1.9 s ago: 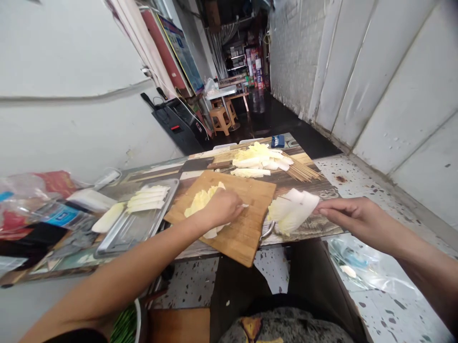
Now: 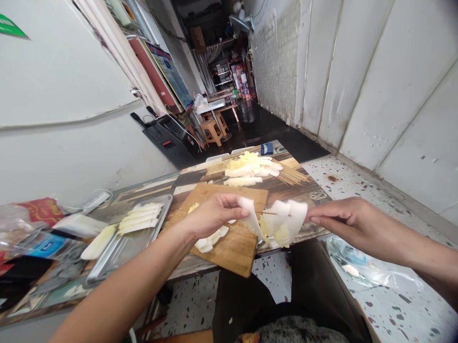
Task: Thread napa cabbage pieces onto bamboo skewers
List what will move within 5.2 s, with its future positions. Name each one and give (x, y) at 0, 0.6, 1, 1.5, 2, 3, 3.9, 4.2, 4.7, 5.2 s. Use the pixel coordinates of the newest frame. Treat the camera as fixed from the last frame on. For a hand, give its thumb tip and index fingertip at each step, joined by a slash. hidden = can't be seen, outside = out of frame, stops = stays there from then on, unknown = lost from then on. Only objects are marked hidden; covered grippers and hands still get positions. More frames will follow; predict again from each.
bamboo skewer with cabbage pieces: (286, 219) (286, 219) (284, 219) (281, 234) (272, 210) (253, 198) (253, 197) (251, 194) (249, 194) (266, 187)
napa cabbage piece: (250, 215) (252, 215) (255, 219) (260, 237) (253, 213) hidden hidden hidden hidden hidden
left hand: (252, 215)/(248, 212) (256, 216)/(254, 212) (257, 223)/(260, 215) (264, 237)/(263, 239) (252, 199)/(249, 193) (266, 230)/(266, 219) (259, 228)/(259, 212) (258, 225)/(257, 210) (261, 224)/(256, 204) (215, 210)/(219, 207)
right hand: (309, 223)/(302, 229) (309, 225)/(300, 231) (306, 221)/(298, 228) (302, 227)/(295, 239) (292, 207)/(284, 215) (268, 219)/(265, 217) (275, 226)/(270, 224) (273, 223)/(267, 218) (268, 217)/(262, 216) (295, 189)/(288, 192)

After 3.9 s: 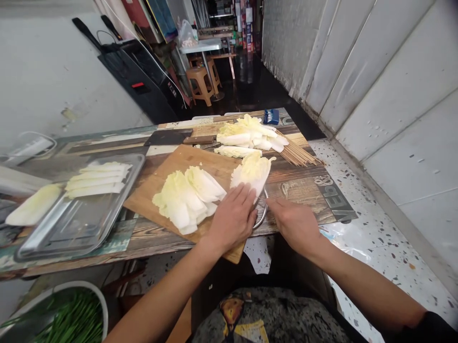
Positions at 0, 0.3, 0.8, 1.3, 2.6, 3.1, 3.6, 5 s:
bamboo skewer with cabbage pieces: (253, 174) (249, 170) (249, 169) (279, 165) hidden (270, 227) (280, 228) (284, 237)
napa cabbage piece: (207, 184) (207, 184) (207, 184) (207, 184) hidden (227, 205) (228, 206) (237, 235)
left hand: (256, 211)/(257, 192) (255, 207)/(255, 189) (259, 207)/(256, 183) (204, 186)/(209, 180) (220, 170)/(221, 170) (224, 192)/(228, 185) (219, 190)/(225, 192) (243, 219)/(240, 214)
right hand: (274, 210)/(267, 206) (272, 206)/(264, 199) (267, 199)/(259, 196) (323, 174)/(303, 176) unknown

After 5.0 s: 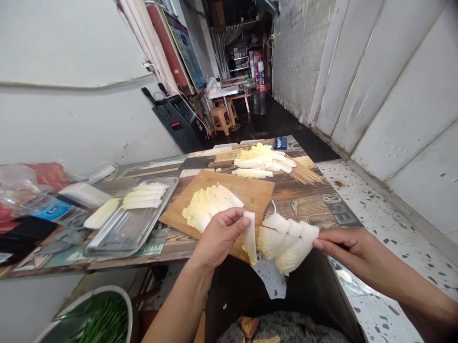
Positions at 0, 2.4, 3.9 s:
bamboo skewer with cabbage pieces: (288, 240) (299, 244) (122, 186)
napa cabbage piece: (250, 235) (278, 244) (76, 193)
left hand: (254, 219)/(252, 218) (282, 251)/(271, 252) (93, 255)/(103, 247)
right hand: (313, 244)/(313, 258) (322, 250)/(339, 263) (157, 188)/(169, 190)

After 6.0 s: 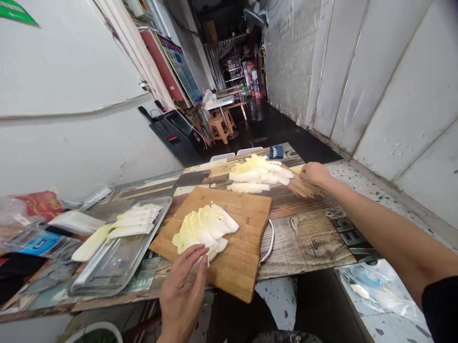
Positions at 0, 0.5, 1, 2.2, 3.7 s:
thin bamboo skewer: (296, 172) (301, 177) (304, 182) (258, 233) (274, 266)
napa cabbage piece: (225, 219) (225, 219) (225, 218) (239, 264) (257, 277)
left hand: (204, 260)/(206, 251) (187, 241)/(190, 232) (232, 234)/(236, 228) (225, 245)/(233, 246) (256, 266)/(259, 265)
right hand: (298, 176)/(301, 171) (311, 176)/(312, 180) (318, 190)/(320, 193) (300, 247)/(278, 237) (317, 277)/(291, 270)

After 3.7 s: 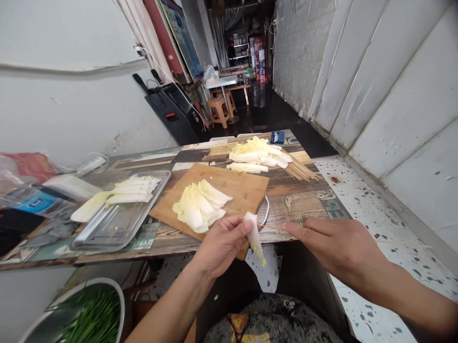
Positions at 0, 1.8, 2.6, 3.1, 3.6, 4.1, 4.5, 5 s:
thin bamboo skewer: (270, 226) (286, 257) (290, 215) (295, 218) (294, 220) (297, 221) (300, 224) (301, 229)
napa cabbage piece: (254, 236) (260, 260) (286, 223) (296, 225) (299, 227) (302, 228) (314, 229) (317, 236)
napa cabbage piece: (216, 193) (216, 193) (231, 201) (243, 207) (247, 214) (248, 214) (258, 217) (261, 219)
left hand: (257, 222)/(258, 225) (273, 259)/(271, 272) (230, 191)/(228, 201) (241, 200)/(240, 206) (243, 208)/(244, 212) (244, 209)/(245, 212) (245, 215)/(250, 219) (248, 216)/(252, 218)
right hand: (307, 235)/(285, 228) (323, 258)/(304, 261) (311, 222)/(298, 224) (325, 227)/(307, 222) (330, 233)/(308, 222) (334, 234)/(308, 220) (349, 241)/(320, 222) (353, 249)/(321, 229)

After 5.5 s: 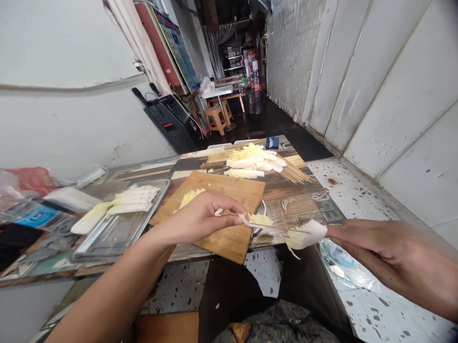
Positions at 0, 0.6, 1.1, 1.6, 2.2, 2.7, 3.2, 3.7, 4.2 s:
thin bamboo skewer: (292, 230) (292, 229) (287, 227) (276, 228) (263, 229) (283, 207) (280, 206) (275, 209) (279, 208)
napa cabbage piece: (306, 234) (307, 233) (303, 231) (286, 233) (268, 236) (288, 220) (285, 218) (283, 219) (289, 218)
napa cabbage piece: (255, 221) (254, 224) (252, 227) (253, 228) (257, 234) (275, 212) (273, 209) (273, 211) (277, 211)
napa cabbage piece: hidden hidden hidden hidden (202, 199) (202, 199) (219, 203) (234, 204) (233, 205)
left hand: (245, 220)/(249, 222) (251, 222)/(253, 225) (254, 223)/(256, 227) (256, 226)/(258, 230) (263, 226)/(262, 227) (224, 213)/(226, 211) (223, 204)/(220, 208) (237, 200)/(235, 198) (235, 197)/(230, 194)
right hand: (339, 244)/(308, 231) (339, 241)/(309, 228) (333, 235)/(307, 231) unknown

